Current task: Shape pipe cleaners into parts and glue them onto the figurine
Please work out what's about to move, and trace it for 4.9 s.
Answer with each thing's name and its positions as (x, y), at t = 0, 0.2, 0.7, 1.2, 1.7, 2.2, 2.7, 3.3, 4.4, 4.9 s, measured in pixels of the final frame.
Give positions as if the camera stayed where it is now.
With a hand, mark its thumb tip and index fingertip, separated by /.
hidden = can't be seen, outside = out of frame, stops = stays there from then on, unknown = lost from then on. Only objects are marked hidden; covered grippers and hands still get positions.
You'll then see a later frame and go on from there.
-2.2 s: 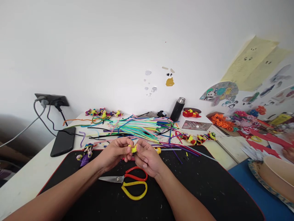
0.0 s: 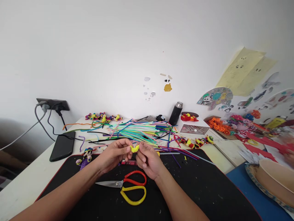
right hand: (140, 144)/(139, 147) (138, 146)/(139, 150) (140, 143)/(138, 149) (138, 146)/(139, 151) (139, 142)/(138, 151) (137, 144)/(135, 149) (134, 144)/(135, 154) (133, 145)/(134, 155) (135, 145)/(135, 152) (135, 145)/(138, 152)

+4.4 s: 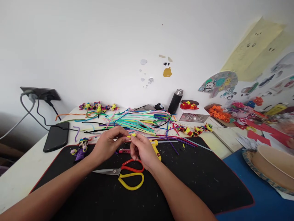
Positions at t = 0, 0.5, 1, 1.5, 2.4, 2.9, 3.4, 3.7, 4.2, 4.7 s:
left hand: (128, 136)/(128, 137) (129, 138)/(129, 138) (129, 136)/(129, 137) (131, 136)/(129, 135) (128, 135)/(128, 133) (126, 132)/(127, 132) (126, 133)/(124, 136) (128, 135)/(129, 130) stops
right hand: (130, 134)/(131, 142) (130, 135)/(134, 141) (132, 133)/(132, 138) (133, 133)/(132, 139) (134, 134)/(133, 136) (134, 132)/(133, 134) (134, 133)/(132, 135) (135, 131)/(134, 134) (135, 131)/(134, 133) (137, 129)/(136, 133)

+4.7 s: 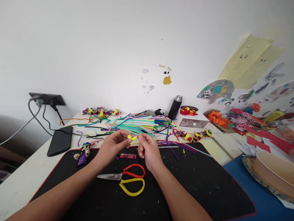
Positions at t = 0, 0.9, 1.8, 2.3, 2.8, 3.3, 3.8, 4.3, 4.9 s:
coiled yellow pipe cleaner part: (133, 138) (133, 138) (130, 149) (121, 161) stops
left hand: (133, 140)/(131, 135) (134, 140)/(131, 136) (130, 147)/(129, 148) (120, 159)/(120, 162) (119, 157)/(120, 161) (131, 144)/(132, 145) (132, 140)/(132, 143) (133, 133)/(131, 137) (135, 135)/(132, 138)
right hand: (139, 134)/(138, 138) (139, 134)/(137, 138) (141, 133)/(139, 137) (141, 133)/(138, 137) (140, 134)/(137, 138) (141, 133)/(139, 138) (138, 135)/(136, 139) (138, 135)/(136, 138) (134, 139)/(134, 143)

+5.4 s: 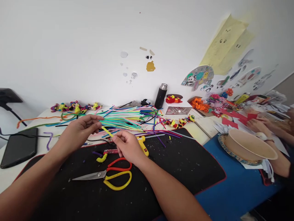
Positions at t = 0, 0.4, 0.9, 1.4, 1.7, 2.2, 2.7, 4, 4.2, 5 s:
short yellow pipe cleaner: (107, 131) (107, 131) (108, 131) (108, 133) (109, 133) (109, 133) (110, 132) (100, 123) (102, 125) (108, 128)
left hand: (104, 123)/(103, 119) (107, 125)/(108, 123) (107, 126)/(109, 122) (109, 133)/(110, 133) (110, 132)/(109, 133) (109, 131)/(110, 133) (109, 130)/(109, 132) (97, 130)/(97, 132) (99, 131)/(99, 132) (106, 133)/(103, 137)
right hand: (113, 137)/(114, 141) (113, 137)/(114, 141) (112, 136)/(114, 141) (113, 136)/(114, 141) (113, 135)/(113, 139) (113, 136)/(114, 140) (113, 136)/(114, 140) (140, 137)/(140, 139) (145, 131)/(146, 131) (144, 131)/(144, 130)

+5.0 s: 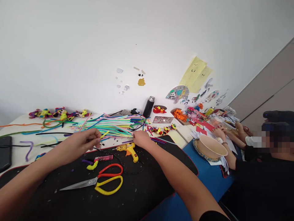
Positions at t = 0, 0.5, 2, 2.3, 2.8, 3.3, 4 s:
short yellow pipe cleaner: (104, 134) (107, 135) hidden (111, 147) (98, 132) (97, 131) (94, 130)
short yellow pipe cleaner: hidden (131, 138) (114, 151) (115, 151) (106, 136) (106, 135) (103, 134)
left hand: (103, 139)/(99, 143) (111, 139)/(104, 143) unknown
right hand: (135, 138)/(134, 137) (131, 139)/(132, 141) (117, 141)/(119, 145) (116, 141)/(119, 144) (128, 154)/(130, 157) (109, 188)/(108, 177) (107, 186)/(107, 176)

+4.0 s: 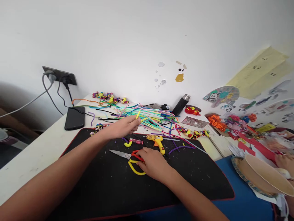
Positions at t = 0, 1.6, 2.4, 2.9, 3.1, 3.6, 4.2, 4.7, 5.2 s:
short yellow pipe cleaner: (138, 115) (137, 112) (139, 114) (138, 115) (139, 115) (139, 117) (137, 124) (135, 122) (140, 120)
short yellow pipe cleaner: (144, 120) (144, 117) (144, 120) (145, 121) (145, 121) (145, 123) (142, 127) (134, 130) (147, 124)
scissors with red and yellow handles: (131, 157) (159, 147) (157, 146) (157, 146) (157, 146) (158, 145) (155, 148) (148, 156) (161, 150)
left hand: (145, 120)/(136, 126) (144, 116)/(134, 126) (145, 119)/(135, 127) (146, 119)/(136, 128) (147, 120)/(136, 129) (145, 121)/(140, 126) (140, 125)/(141, 125) (144, 127)/(134, 129) (148, 124)/(141, 128)
right hand: (137, 164)/(137, 156) (159, 148)/(143, 144) (148, 144)/(144, 149) (148, 144)/(145, 149) (147, 144)/(145, 149) (149, 144)/(147, 150) (144, 148)/(144, 153) (137, 160)/(138, 163) (153, 148)/(147, 153)

